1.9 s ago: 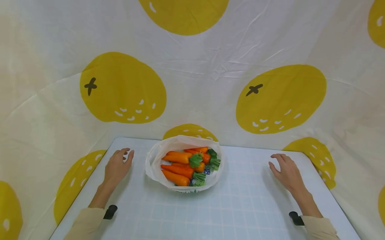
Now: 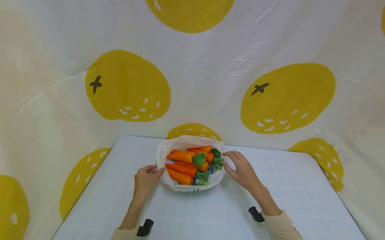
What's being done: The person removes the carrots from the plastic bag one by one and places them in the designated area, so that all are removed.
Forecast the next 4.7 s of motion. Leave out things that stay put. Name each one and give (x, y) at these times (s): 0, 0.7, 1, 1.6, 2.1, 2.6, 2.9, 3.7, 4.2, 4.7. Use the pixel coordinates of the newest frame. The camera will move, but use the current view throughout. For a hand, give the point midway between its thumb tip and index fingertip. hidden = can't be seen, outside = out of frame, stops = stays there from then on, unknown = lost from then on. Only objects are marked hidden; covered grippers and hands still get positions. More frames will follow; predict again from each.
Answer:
orange carrot with broad leaves: (185, 157) (185, 157) (185, 157) (185, 157) (182, 157) (184, 158) (186, 157) (210, 146) (227, 144) (241, 148)
left hand: (159, 169) (154, 172) (153, 163) (157, 160) stops
right hand: (223, 161) (201, 160) (194, 157) (184, 159) (178, 156) (183, 159) (189, 161) (211, 150) (229, 148) (243, 152)

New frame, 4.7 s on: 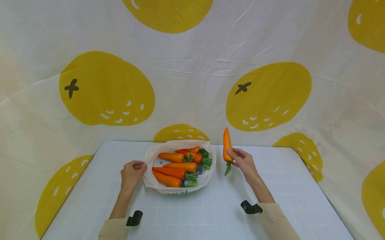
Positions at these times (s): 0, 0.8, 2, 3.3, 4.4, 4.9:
orange carrot with broad leaves: (227, 147) (227, 158) (220, 162) stops
left hand: (142, 166) (143, 166) (143, 167) (148, 176) (162, 192) (155, 194)
right hand: (229, 150) (228, 162) (222, 166) (203, 156) (170, 173) (162, 178)

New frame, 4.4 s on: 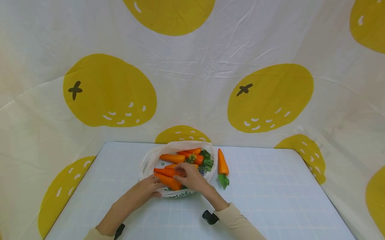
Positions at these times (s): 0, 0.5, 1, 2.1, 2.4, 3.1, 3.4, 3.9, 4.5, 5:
orange carrot with feathery leaves: (169, 182) (167, 181) (166, 180) (165, 179) (165, 177) (179, 167) (186, 159) (201, 150) (220, 144) (232, 147)
left hand: (163, 193) (157, 196) (154, 187) (146, 180) stops
right hand: (171, 175) (164, 179) (161, 182) (160, 178) (165, 180) (175, 165) (185, 158) (202, 147) (222, 142) (235, 143)

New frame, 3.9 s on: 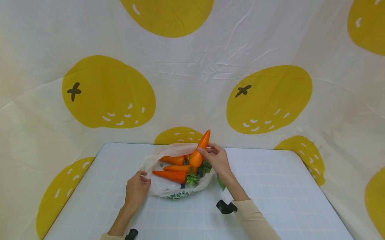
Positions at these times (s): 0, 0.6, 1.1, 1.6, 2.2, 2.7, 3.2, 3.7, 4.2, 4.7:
orange carrot with feathery leaves: (200, 151) (218, 145) (230, 148) (236, 153) (234, 161) (232, 165) stops
left hand: (145, 180) (146, 179) (146, 180) (146, 180) (146, 180) (146, 180) (155, 180) (172, 190) (183, 203) (183, 206)
right hand: (201, 148) (220, 143) (234, 145) (239, 150) (237, 158) (234, 162) (232, 163) (234, 161) (230, 157) (211, 154)

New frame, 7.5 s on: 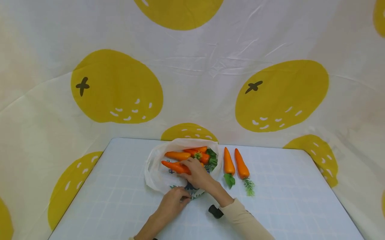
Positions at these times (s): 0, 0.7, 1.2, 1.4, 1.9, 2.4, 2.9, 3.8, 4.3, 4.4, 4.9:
red-orange carrot with cut green stems: (179, 167) (192, 160) (202, 153) (208, 148) (221, 145) (235, 144) (248, 145) (258, 154) (257, 158) (257, 159) (252, 162)
left hand: (190, 204) (190, 204) (190, 203) (188, 196) (173, 179) (163, 169) (158, 163) (154, 164) stops
right hand: (178, 171) (190, 161) (201, 152) (208, 149) (222, 144) (237, 143) (251, 144) (260, 151) (259, 156) (258, 156) (253, 161)

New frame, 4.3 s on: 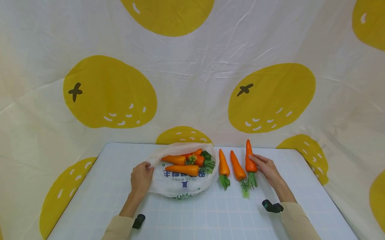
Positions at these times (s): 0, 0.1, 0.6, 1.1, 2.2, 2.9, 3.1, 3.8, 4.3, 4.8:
red-orange carrot with cut green stems: (250, 158) (250, 159) (246, 163) stops
left hand: (150, 168) (150, 168) (149, 169) (148, 169) (157, 152) (156, 155) (157, 156) (156, 156) (153, 153) (150, 152)
right hand: (252, 156) (252, 157) (248, 162) (244, 163) (243, 158) (211, 153) (201, 157) (186, 167) (182, 172) (182, 174)

